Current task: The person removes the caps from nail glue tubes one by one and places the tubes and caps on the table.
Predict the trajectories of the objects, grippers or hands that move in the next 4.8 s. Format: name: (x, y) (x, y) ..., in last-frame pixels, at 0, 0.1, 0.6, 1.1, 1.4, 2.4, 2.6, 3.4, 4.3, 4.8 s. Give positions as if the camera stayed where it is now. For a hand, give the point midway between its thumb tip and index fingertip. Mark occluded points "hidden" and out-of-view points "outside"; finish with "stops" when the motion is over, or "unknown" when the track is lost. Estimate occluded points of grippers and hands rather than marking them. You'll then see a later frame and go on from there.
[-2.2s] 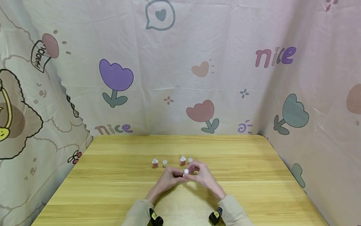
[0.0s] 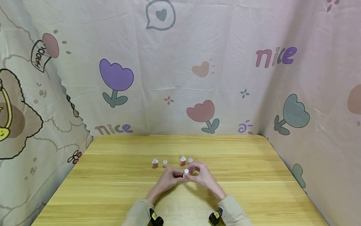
white nail glue cap with brush: (186, 171) (186, 171) (187, 172) (187, 171) (188, 170) (190, 168) (190, 167) (193, 165) (196, 164) (198, 166)
right hand: (181, 176) (181, 176) (181, 176) (182, 174) (183, 173) (185, 170) (186, 169) (190, 167) (194, 166) (195, 168)

